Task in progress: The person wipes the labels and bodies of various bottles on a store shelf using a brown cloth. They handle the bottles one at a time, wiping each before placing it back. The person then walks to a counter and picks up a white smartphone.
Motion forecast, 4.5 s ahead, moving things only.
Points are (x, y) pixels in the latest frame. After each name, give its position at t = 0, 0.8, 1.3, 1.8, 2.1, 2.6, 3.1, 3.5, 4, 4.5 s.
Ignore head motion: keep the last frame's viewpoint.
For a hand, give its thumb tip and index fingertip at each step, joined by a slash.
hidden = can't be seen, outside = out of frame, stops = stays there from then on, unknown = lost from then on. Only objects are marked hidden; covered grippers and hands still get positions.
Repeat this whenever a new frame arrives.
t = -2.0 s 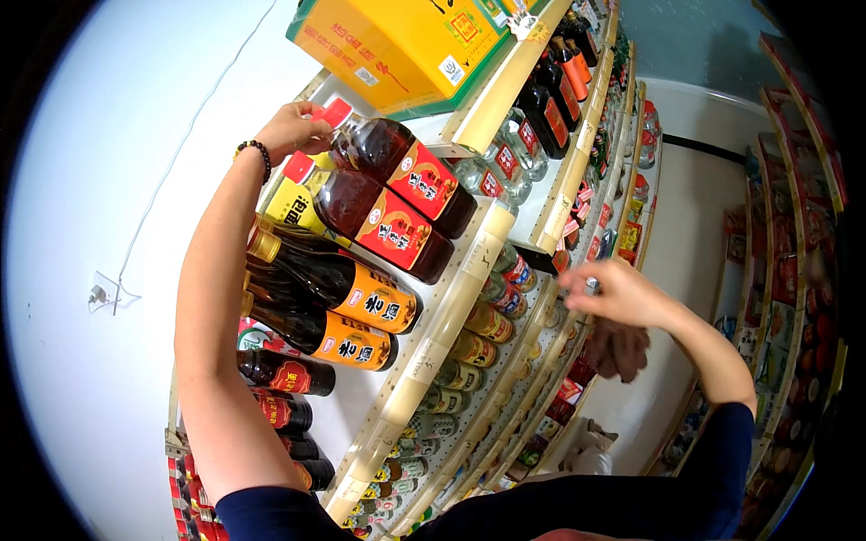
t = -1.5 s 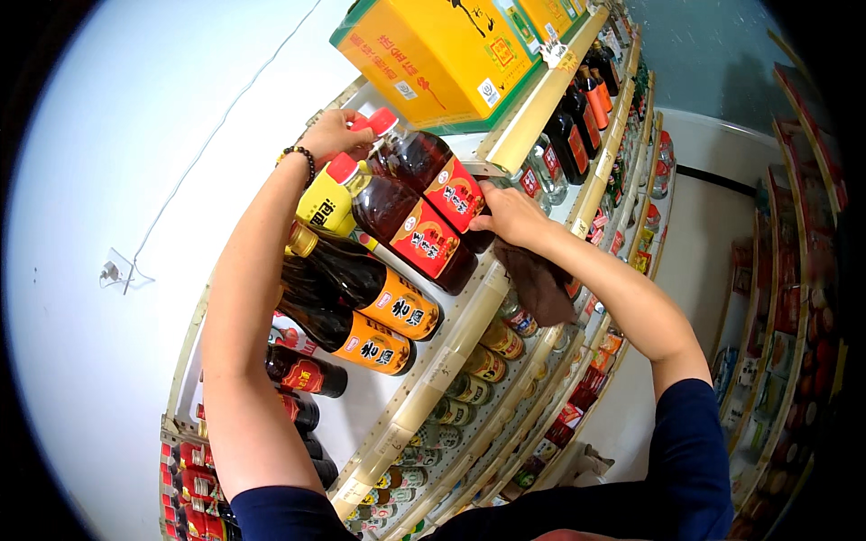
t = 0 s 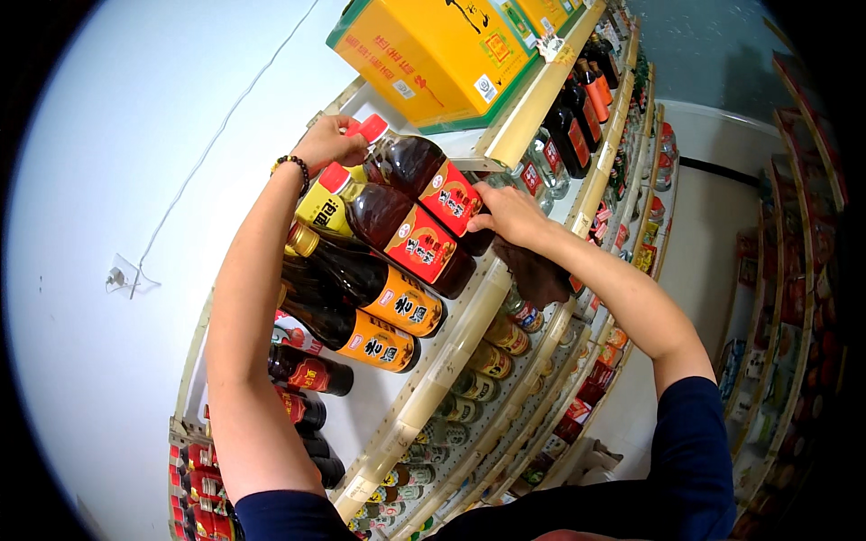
brown cloth: (533, 273) (535, 278) (534, 275) (537, 277) (540, 275) (557, 274) (593, 282) (618, 288) (593, 171) (563, 195)
left hand: (363, 144)/(363, 137) (367, 140)/(363, 138) (368, 138)/(366, 137) (350, 117)/(340, 137) (372, 184)/(356, 173) (368, 177)/(355, 173) (372, 176)/(357, 169) (330, 179)/(297, 134) (214, 451)/(172, 392) (272, 506)/(238, 465)
right hand: (470, 226)/(481, 194) (472, 243)/(485, 201) (473, 239)/(484, 194) (475, 239)/(486, 196) (478, 243)/(484, 191) (511, 239)/(501, 193) (571, 222)/(568, 205) (628, 238)/(609, 246) (608, 139)/(614, 138) (561, 204)/(560, 185)

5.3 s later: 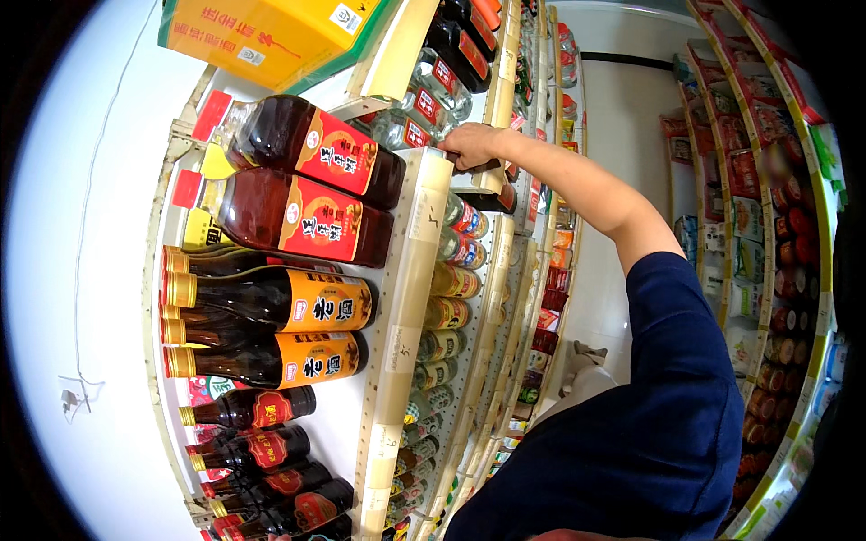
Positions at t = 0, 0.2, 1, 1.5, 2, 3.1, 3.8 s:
brown cloth: (476, 164) (477, 173) (499, 162) (525, 341) (460, 484) (331, 436) (297, 511)
left hand: outside outside outside (467, 469)/(449, 436) (458, 491)/(446, 475) (363, 538)/(334, 536) outside
right hand: (457, 164)/(446, 157) (456, 173)/(447, 164) (519, 125)/(498, 128) (530, 312)/(505, 289) (491, 475)/(463, 459) (329, 440)/(322, 429) (195, 488)/(235, 472)

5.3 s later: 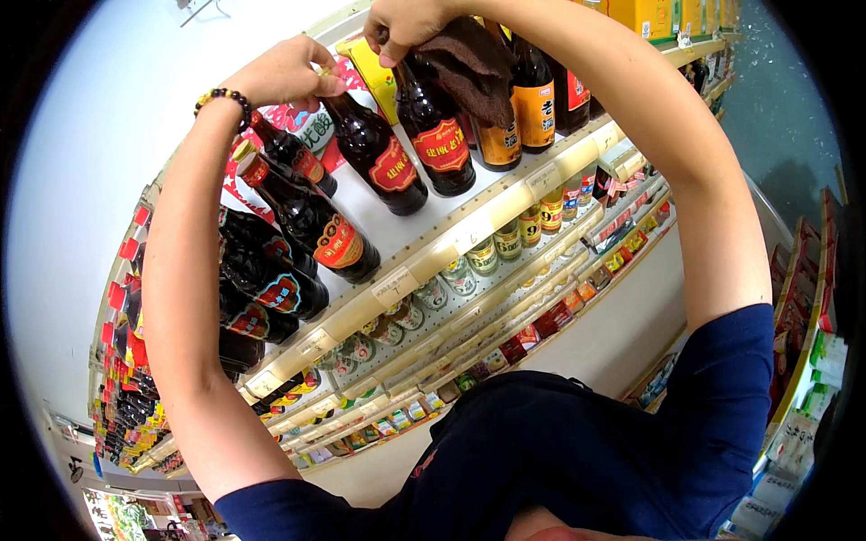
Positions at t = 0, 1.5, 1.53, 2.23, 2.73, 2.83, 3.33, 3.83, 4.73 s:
brown cloth: (471, 70) (495, 87) (500, 82) (626, 286) (615, 291) (613, 288) (622, 298) (647, 323) (646, 319)
gold-capped dark bottle with red label: (434, 133) (451, 135) (452, 133) (443, 134) stops
gold-capped dark bottle with red label: (376, 151) (405, 159) stops
gold-capped dark bottle with red label: (302, 190) (302, 190) (302, 190) (302, 190) (302, 190) (304, 199) (328, 164) (376, 99) (395, 92)
left hand: (343, 85)/(333, 83) (375, 78)/(357, 72) (376, 70)/(353, 66) (263, 119)/(260, 114) (275, 135)/(241, 157) (265, 157)/(242, 169) (297, 117)/(284, 124) (367, 71)/(360, 70) (388, 66)/(393, 60)
right hand: (397, 63)/(389, 50) (412, 72)/(398, 40) (415, 65)/(398, 29) (614, 258)/(611, 245) (604, 264)/(600, 256) (600, 262)/(595, 253) (614, 267)/(610, 259) (648, 288)/(646, 279) (642, 287)/(639, 273)

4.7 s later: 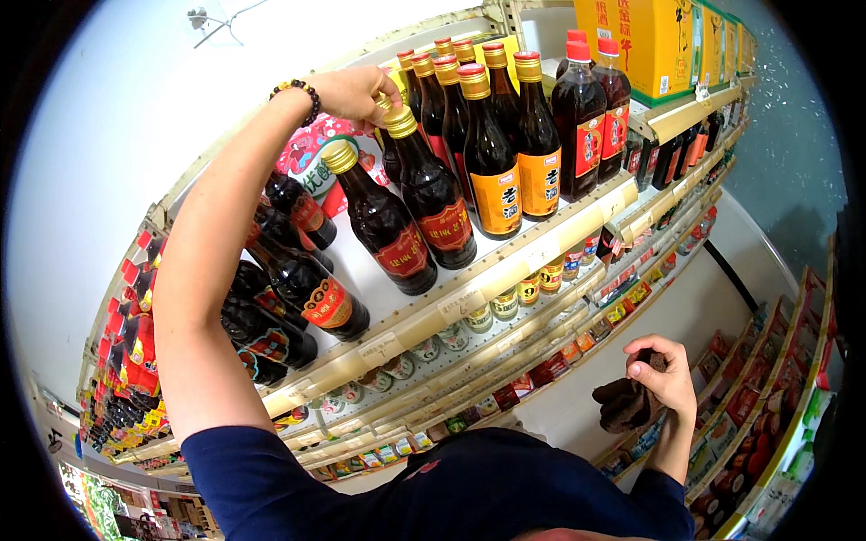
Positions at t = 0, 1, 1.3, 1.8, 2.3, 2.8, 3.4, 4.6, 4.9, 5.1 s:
brown cloth: (628, 400) (503, 235) (505, 241) (588, 349) (593, 362) (596, 363) (595, 372) (577, 409) (557, 400) (522, 367)
red-capped dark glass bottle: (289, 226) (289, 226) (289, 226) (289, 226) (285, 244) (296, 237) (305, 231) (337, 238) (335, 246) (342, 244)
left hand: (387, 120)/(394, 113) (393, 115)/(394, 108) (383, 115)/(373, 81) (256, 239)/(257, 224) (252, 172)/(232, 202) (257, 194)/(252, 189) (266, 188)/(270, 181) (299, 183)/(304, 173) (294, 192)/(302, 179) (303, 189)/(312, 162)
right hand: (628, 368)/(627, 353) (433, 178)/(445, 153) (441, 177)/(444, 138) (565, 313)/(557, 289) (587, 325)/(583, 317) (590, 325)/(587, 316) (593, 330)/(590, 319) (566, 377)/(561, 359) (532, 375)/(524, 358) (461, 339)/(457, 319)

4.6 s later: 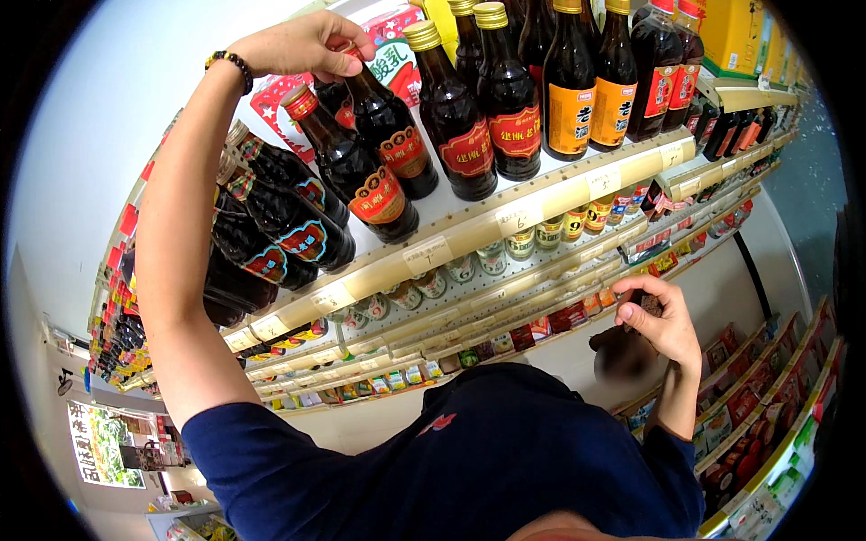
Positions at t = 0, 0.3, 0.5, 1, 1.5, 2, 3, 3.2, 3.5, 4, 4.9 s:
brown cloth: (625, 348) (611, 332) (596, 282) (467, 77) (436, 103) (444, 96) (449, 107) (442, 109) (436, 114) (540, 86) (714, 294)
red-capped dark glass bottle: (392, 133) (390, 139) (398, 137) (398, 136) (401, 154) (400, 152) (402, 161) (400, 161) (404, 175) (400, 153) (400, 153)
left hand: (361, 67)/(366, 61) (355, 74)/(364, 65) (367, 71)/(377, 49) (333, 126)/(322, 94) (317, 128)/(308, 105) (317, 124)/(306, 103) (325, 120)/(319, 99) (324, 122)/(318, 101) (315, 126)/(314, 100) (300, 46)/(277, 32) (345, 52)/(346, 50)
right hand: (620, 310)/(615, 292) (590, 301)/(583, 282) (538, 241)/(531, 221) (361, 60)/(352, 35) (355, 85)/(359, 63) (354, 91)/(362, 61) (356, 88)/(369, 65) (351, 95)/(362, 65) (336, 72)/(342, 66) outside (716, 214)/(711, 182)

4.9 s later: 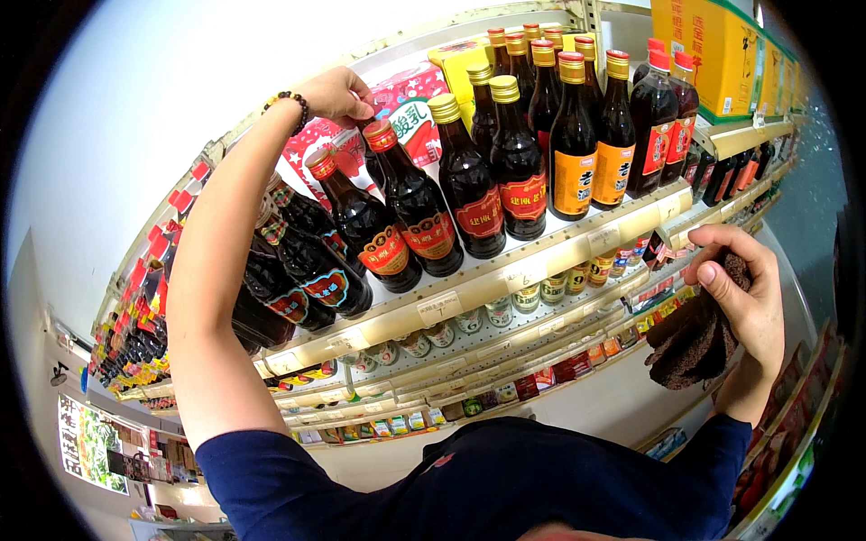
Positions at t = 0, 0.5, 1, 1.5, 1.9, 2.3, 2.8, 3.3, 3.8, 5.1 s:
brown cloth: (697, 338) (705, 354) (696, 354) (686, 360) (688, 375) (649, 364) (540, 330) (347, 211) (340, 231) (338, 238)
red-capped dark glass bottle: (375, 156) (399, 147) (402, 147) (407, 150) (399, 154) (399, 154) (399, 154) hidden hidden hidden
left hand: (371, 110)/(371, 108) (379, 116)/(382, 110) (380, 118)/(387, 109) (385, 119)/(390, 113) (377, 109)/(379, 95) (301, 116)/(318, 96) (231, 239)/(203, 207) (319, 314)/(265, 288) (320, 311)/(272, 284) (318, 308)/(275, 281)
right hand: (699, 267)/(695, 237) (716, 286)/(713, 255) (700, 291)/(696, 262) (686, 303)/(681, 278) (674, 331)/(670, 307) (634, 331)/(627, 308) (490, 306)/(478, 283) (270, 214)/(276, 192) (272, 221)/(270, 202) (267, 216)/(258, 210)

